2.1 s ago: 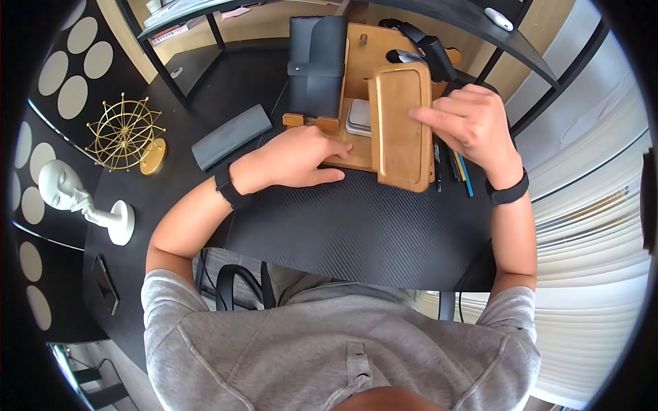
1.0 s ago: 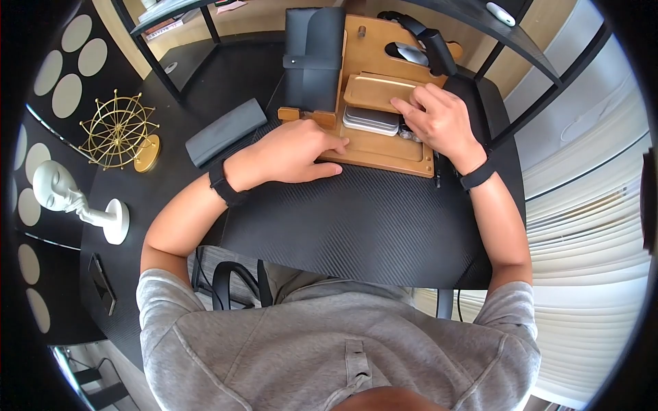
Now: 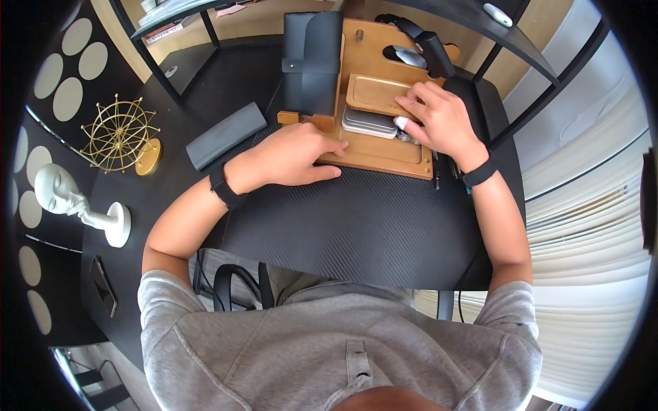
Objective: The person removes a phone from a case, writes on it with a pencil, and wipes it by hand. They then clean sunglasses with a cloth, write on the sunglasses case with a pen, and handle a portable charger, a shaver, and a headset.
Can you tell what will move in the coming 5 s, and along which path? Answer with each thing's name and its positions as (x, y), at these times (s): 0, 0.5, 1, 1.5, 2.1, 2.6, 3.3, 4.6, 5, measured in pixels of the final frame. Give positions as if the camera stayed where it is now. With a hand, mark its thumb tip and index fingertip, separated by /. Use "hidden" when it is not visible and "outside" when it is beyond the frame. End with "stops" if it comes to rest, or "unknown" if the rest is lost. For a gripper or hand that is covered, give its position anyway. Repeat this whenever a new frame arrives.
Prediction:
small wooden tray: (387, 97) (394, 108) stops
gray glasses case: (227, 136) (229, 134) (231, 133) (281, 105) (415, 100) (404, 95) (398, 91) stops
black headset: (428, 45) (428, 45) (428, 45) (428, 45) (428, 45) (427, 48) (460, 45) (440, 22) (437, 31)
left hand: (331, 171)/(332, 155) (300, 117)/(279, 121) (235, 151)/(228, 119) (266, 143)/(296, 68) (405, 116)/(435, 85) (399, 111)/(405, 86) (379, 134)/(394, 91) (382, 29)/(385, 55) (387, 52)/(371, 78)
right hand: (404, 118)/(400, 100) (418, 96)/(421, 89) (455, 78)/(463, 80) (476, 61)/(485, 72) (488, 63)/(494, 70) (439, 76)/(453, 66) (466, 64)/(478, 58) (465, 73)/(445, 82) (458, 126)/(449, 100)

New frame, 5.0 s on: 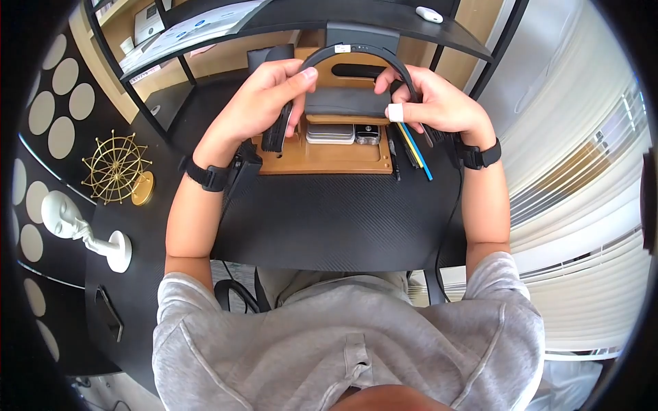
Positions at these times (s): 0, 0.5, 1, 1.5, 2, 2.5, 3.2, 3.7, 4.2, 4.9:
black headset: (360, 43) (340, 117) (343, 241) (333, 245) (321, 252) (324, 249) (332, 241) (329, 245) (333, 238) (336, 206)
left hand: (316, 70)/(311, 92) (306, 149)/(296, 146) (298, 228)/(294, 201) (291, 235)/(294, 202) (281, 229)/(283, 208) (281, 228)/(283, 207) (286, 231)/(286, 207) (289, 240)/(286, 204) (295, 242)/(287, 209) (315, 217)/(298, 207)
right hand: (386, 114)/(379, 96) (365, 166)/(350, 138) (376, 196)/(370, 191) (376, 218)/(367, 191) (366, 237)/(365, 221) (364, 235)/(377, 217) (360, 239)/(373, 206) (356, 243)/(368, 212) (357, 255)/(341, 222) (345, 220)/(340, 189)

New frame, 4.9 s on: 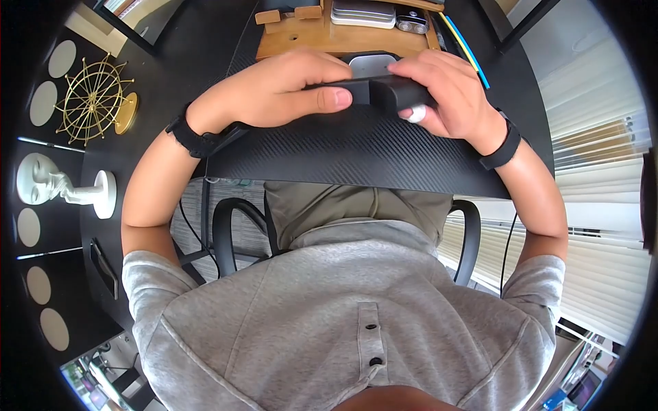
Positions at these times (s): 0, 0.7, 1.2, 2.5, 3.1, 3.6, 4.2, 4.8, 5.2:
black headset: (382, 91) (379, 80) (389, 44) (380, 59) (384, 58) (381, 62) (380, 62) (385, 64) (386, 65)
left hand: (351, 105)/(321, 95) (355, 106)/(356, 73) (347, 54)/(361, 32) (354, 74)/(361, 56) (357, 78)/(359, 59) (359, 79)/(359, 60) (356, 69)/(350, 74) (358, 77)/(362, 53) (365, 80)/(371, 65)
right hand: (394, 115)/(391, 67) (391, 106)/(392, 66) (407, 65)/(415, 19) (401, 65)/(401, 33) (404, 65)/(410, 33) (397, 72)/(404, 41) (396, 72)/(402, 39) (401, 73)/(397, 54) (400, 74)/(397, 53)

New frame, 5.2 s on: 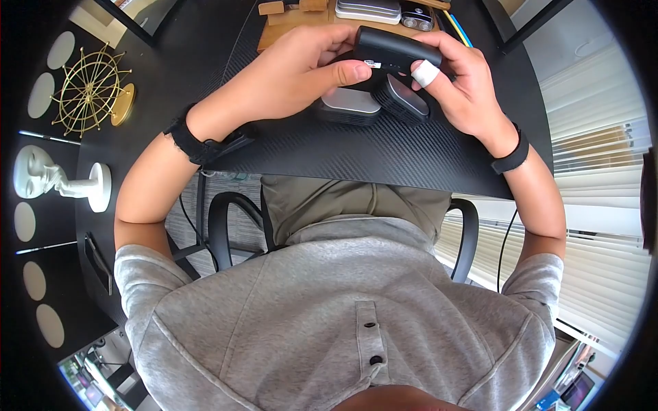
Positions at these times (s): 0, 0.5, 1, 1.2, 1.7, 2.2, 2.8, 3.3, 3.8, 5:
black headset: (393, 59) (391, 59) (389, 62) (389, 62) (392, 59) (395, 56) (393, 60) (395, 63) (395, 66) outside
left hand: (371, 72)/(378, 58) (370, 69)/(369, 67) (371, 68)/(366, 67) (369, 71)/(364, 62) (375, 62)/(372, 60) (377, 59)/(369, 54) (373, 64)/(369, 56) (375, 63)/(371, 60) (375, 69)/(373, 63) outside
right hand: (406, 68)/(403, 47) (405, 70)/(402, 50) (402, 73)/(399, 53) (403, 74)/(398, 54) (408, 67)/(402, 51) (408, 67)/(402, 53) (401, 74)/(395, 64) (403, 75)/(399, 70) (402, 78)/(400, 75) (397, 5)/outside

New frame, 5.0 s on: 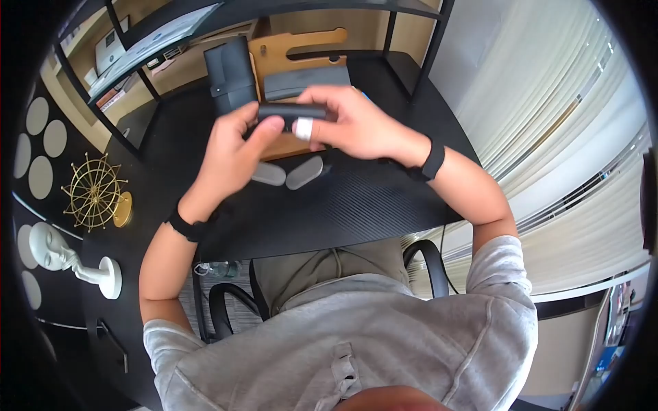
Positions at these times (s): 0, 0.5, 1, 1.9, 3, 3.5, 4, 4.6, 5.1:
black headset: (290, 119) (265, 43) (272, 73) (273, 83) (274, 83) stops
left hand: (276, 120)/(275, 121) (253, 44)/(260, 47) (263, 70)/(259, 77) (267, 83)/(261, 82) (270, 86)/(262, 86) (276, 88)/(268, 87) (275, 87)/(271, 84) (278, 91)/(265, 88) (284, 96)/(272, 88)
right hand: (295, 130)/(294, 121) (280, 31)/(271, 30) (282, 72)/(274, 73) (278, 83)/(270, 75) (276, 86)/(280, 75) stops

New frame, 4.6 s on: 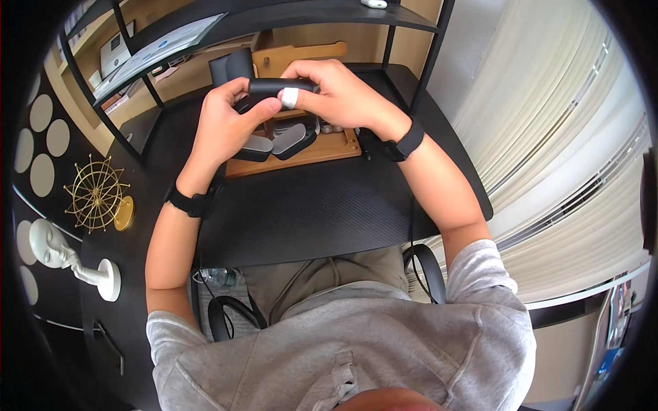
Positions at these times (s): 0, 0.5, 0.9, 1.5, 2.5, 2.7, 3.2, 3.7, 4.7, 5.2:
left hand: (278, 100)/(266, 97) (283, 104)/(273, 97) (272, 89)/(256, 109) (277, 95)/(272, 100) (281, 98)/(277, 98) (283, 97)/(278, 96) (282, 101)/(275, 93) (281, 105)/(279, 95) (278, 99)/(274, 78) (284, 107)/(274, 81)
right hand: (280, 97)/(284, 90) (280, 95)/(282, 87) (281, 99)/(286, 90) (284, 99)/(288, 89) (284, 104)/(282, 90) (283, 103)/(283, 87) (287, 93)/(286, 79) (284, 97)/(281, 87) (280, 92)/(272, 82) (285, 95)/(279, 79)

